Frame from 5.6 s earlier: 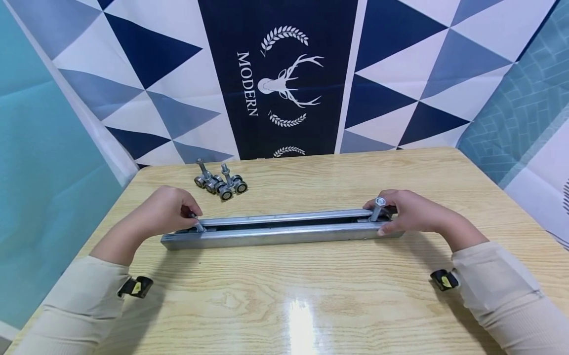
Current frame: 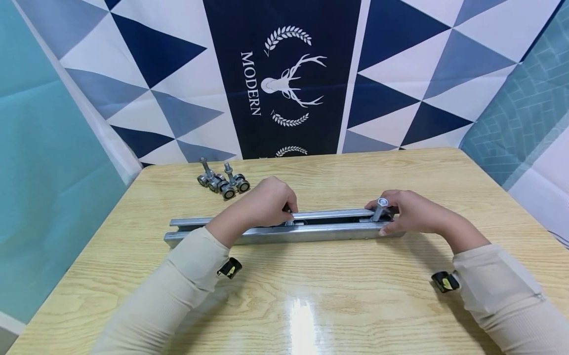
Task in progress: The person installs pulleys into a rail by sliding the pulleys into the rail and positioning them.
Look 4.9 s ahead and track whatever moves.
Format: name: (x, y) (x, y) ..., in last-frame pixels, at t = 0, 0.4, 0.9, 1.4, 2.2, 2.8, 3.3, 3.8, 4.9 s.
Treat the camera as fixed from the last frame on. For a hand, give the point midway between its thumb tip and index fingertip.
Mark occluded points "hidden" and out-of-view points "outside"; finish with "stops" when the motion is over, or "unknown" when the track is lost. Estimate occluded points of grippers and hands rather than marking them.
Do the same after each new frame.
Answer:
metal four-wheel pulley with bolt: (290, 222) (292, 222) (295, 222) (299, 222) (309, 221) (313, 221) stops
left hand: (303, 216) (305, 216) (309, 216) (313, 215) (323, 215) (326, 214) (330, 214) (332, 215) (292, 192)

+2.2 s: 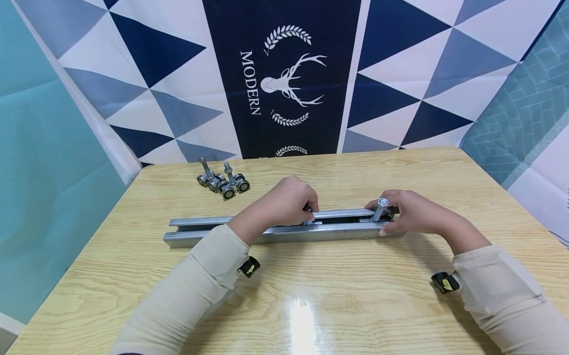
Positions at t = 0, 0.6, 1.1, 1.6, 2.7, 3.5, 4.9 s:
left hand: (323, 215) (326, 214) (330, 214) (332, 215) (292, 192) (253, 165) (239, 169)

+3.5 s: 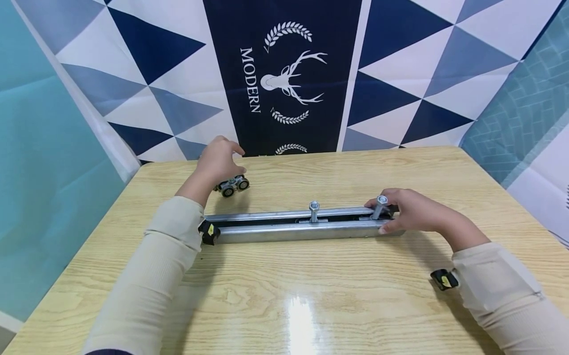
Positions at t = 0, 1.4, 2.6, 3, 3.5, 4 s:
metal four-wheel pulley with bolt: (234, 184) (233, 182) (208, 193) (195, 195) (177, 198) (157, 204)
left hand: (253, 164) (239, 168) (212, 174) (203, 178) (182, 181) (161, 189)

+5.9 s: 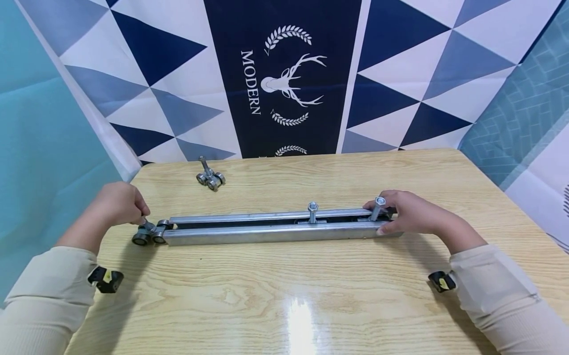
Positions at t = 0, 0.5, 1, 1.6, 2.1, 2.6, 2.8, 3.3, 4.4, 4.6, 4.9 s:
metal four-wheel pulley with bolt: (150, 232) (156, 231) (160, 230) (165, 230) (172, 229) (177, 227) (182, 226) (185, 223) (201, 222) (205, 222) (210, 221)
left hand: (156, 219) (163, 219) (167, 219) (175, 220) (180, 220) (186, 220) (190, 219) (193, 218) (209, 216) (213, 216) (219, 217)

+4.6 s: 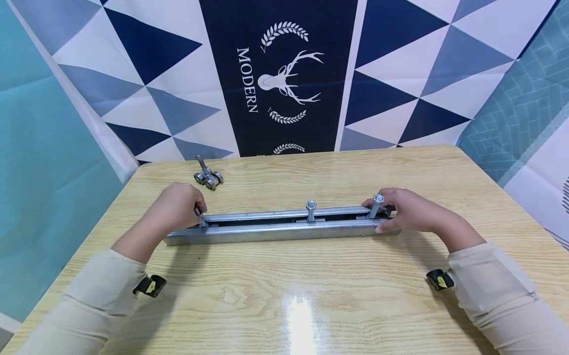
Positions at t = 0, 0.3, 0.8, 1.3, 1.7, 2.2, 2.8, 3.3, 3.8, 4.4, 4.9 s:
metal four-wheel pulley with bolt: (203, 222) (208, 221) (216, 221) (224, 221) (229, 221) (235, 221) (241, 220) (246, 220) (250, 220) stops
left hand: (210, 216) (216, 216) (225, 216) (233, 216) (238, 216) (244, 216) (250, 215) (255, 215) (258, 214) stops

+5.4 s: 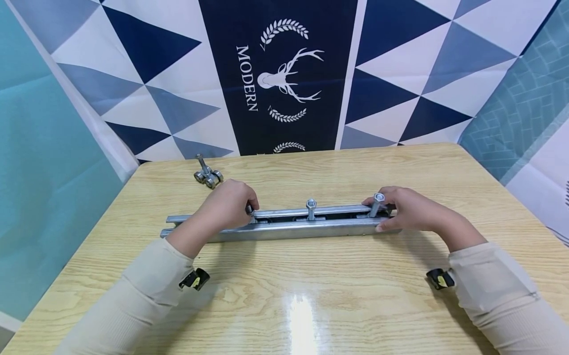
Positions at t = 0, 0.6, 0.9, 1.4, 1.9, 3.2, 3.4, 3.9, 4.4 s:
left hand: (262, 214) (249, 206) (242, 198) (232, 186) (226, 178) (209, 157) (210, 156) (212, 158) (213, 161)

